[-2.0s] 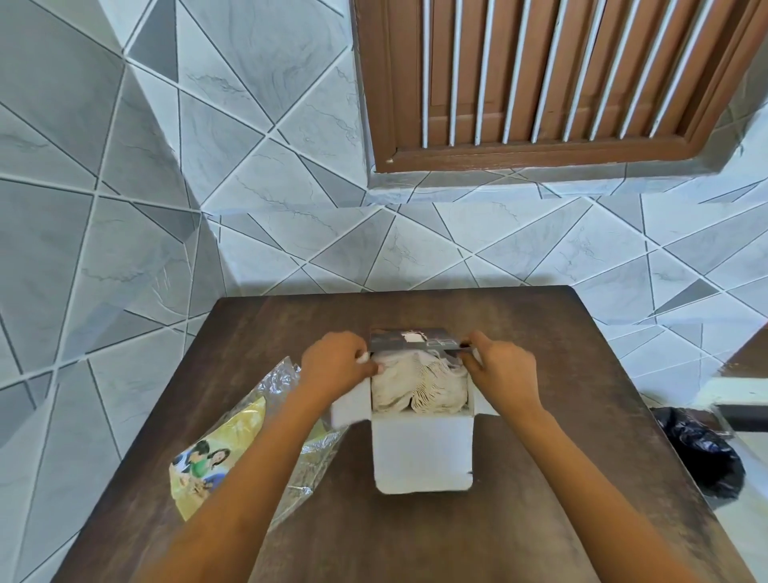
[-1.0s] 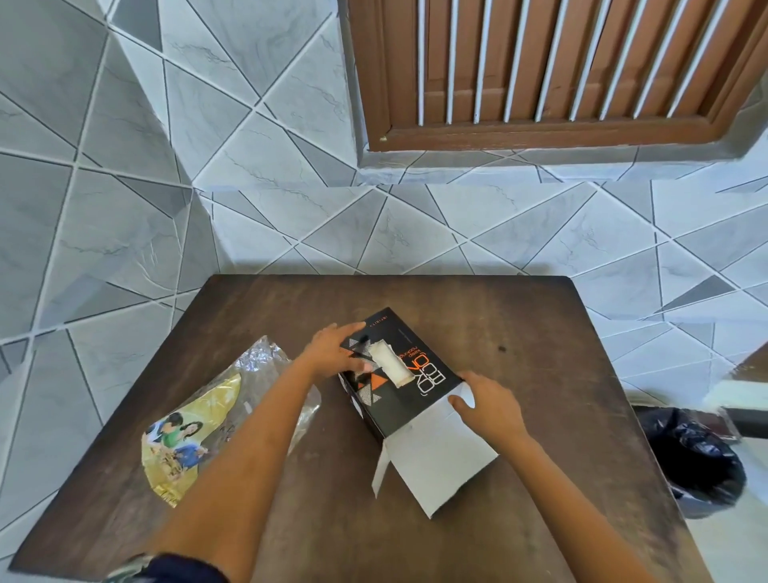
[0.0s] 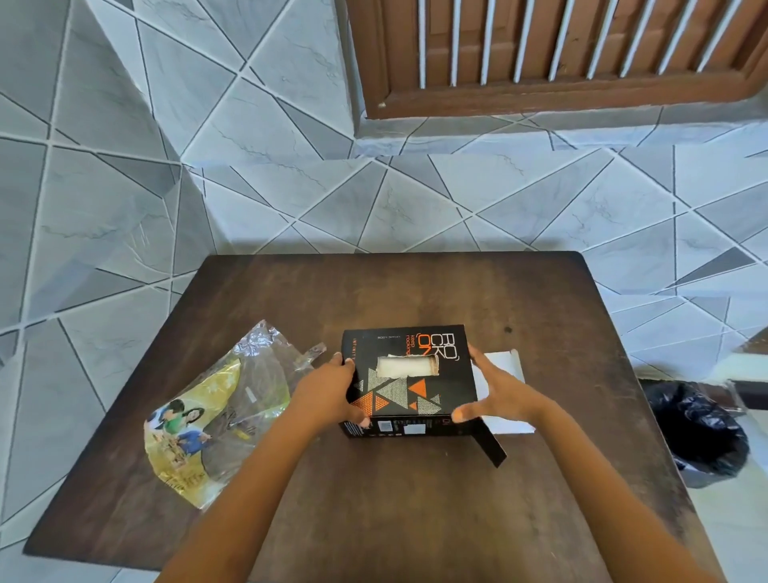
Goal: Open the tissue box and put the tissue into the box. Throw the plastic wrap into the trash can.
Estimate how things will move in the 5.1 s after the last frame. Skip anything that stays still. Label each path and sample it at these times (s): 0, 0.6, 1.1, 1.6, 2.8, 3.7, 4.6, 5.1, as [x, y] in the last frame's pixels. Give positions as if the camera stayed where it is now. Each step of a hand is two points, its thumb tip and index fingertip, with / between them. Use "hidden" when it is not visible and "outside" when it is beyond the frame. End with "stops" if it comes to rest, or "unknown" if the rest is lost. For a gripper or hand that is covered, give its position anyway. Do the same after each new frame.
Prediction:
black and orange cardboard tissue box: [408, 380] [403, 374] [404, 375] [403, 373] [404, 370] [392, 336] [381, 266] [383, 274]
clear and yellow plastic wrap: [228, 412] [228, 412] [228, 412] [228, 412] [228, 412] [228, 412] [228, 412] [253, 406]
left hand: [367, 419]/[354, 355] [356, 405]/[346, 340] [357, 405]/[346, 341] [357, 405]/[344, 342] [359, 406]/[344, 343] [351, 359]/[358, 330] [346, 280]/[354, 258] [238, 386]/[236, 372]
right hand: [448, 417]/[457, 344] [455, 390]/[454, 351] [494, 375]/[519, 378] [486, 399]/[488, 353] [467, 355]/[463, 344] [418, 361]/[433, 323] [401, 289]/[418, 255] [309, 389]/[318, 352]

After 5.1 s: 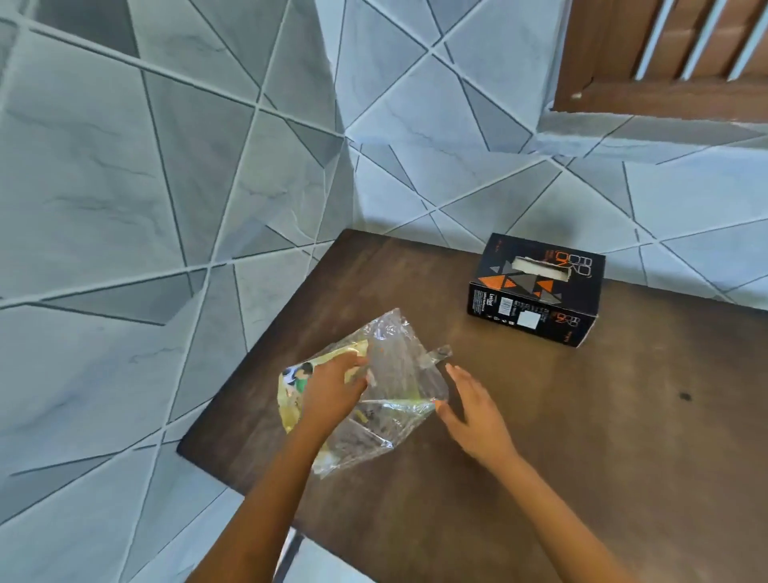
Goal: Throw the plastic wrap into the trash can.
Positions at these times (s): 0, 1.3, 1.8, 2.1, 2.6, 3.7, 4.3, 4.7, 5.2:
clear and yellow plastic wrap: [362, 391] [386, 390] [427, 403] [425, 398] [455, 418] outside outside outside outside
left hand: [366, 376]/[363, 359] [349, 400]/[360, 393] [386, 399]/[406, 380] [392, 394]/[409, 384] [424, 412]/[442, 401] outside outside outside outside
right hand: [433, 399]/[446, 360] [348, 443]/[417, 380] [406, 413]/[403, 399] [403, 413]/[397, 387] [447, 431]/[447, 406] outside outside outside outside

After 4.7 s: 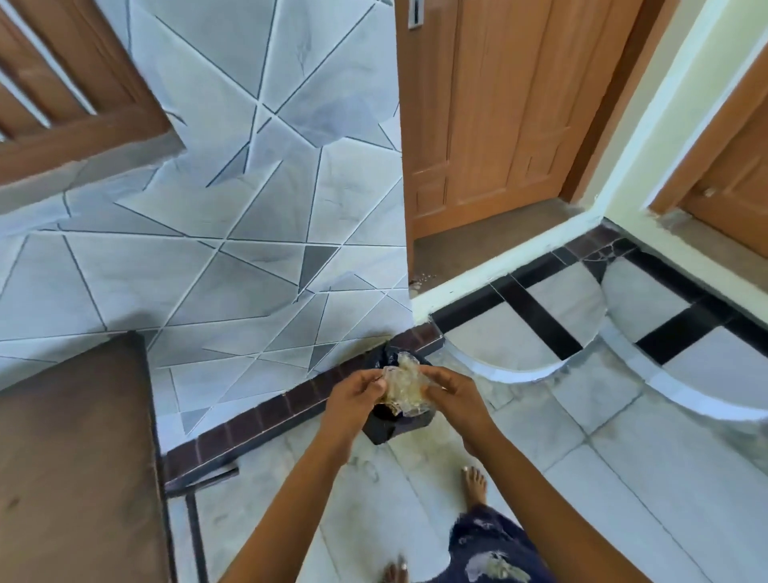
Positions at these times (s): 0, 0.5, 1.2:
clear and yellow plastic wrap: [404, 387] [408, 347] [397, 397]
left hand: [382, 382]/[389, 378] [397, 349]/[400, 342] [389, 394]/[389, 390]
right hand: [425, 389]/[414, 372] [426, 351]/[416, 345] [404, 392]/[400, 392]

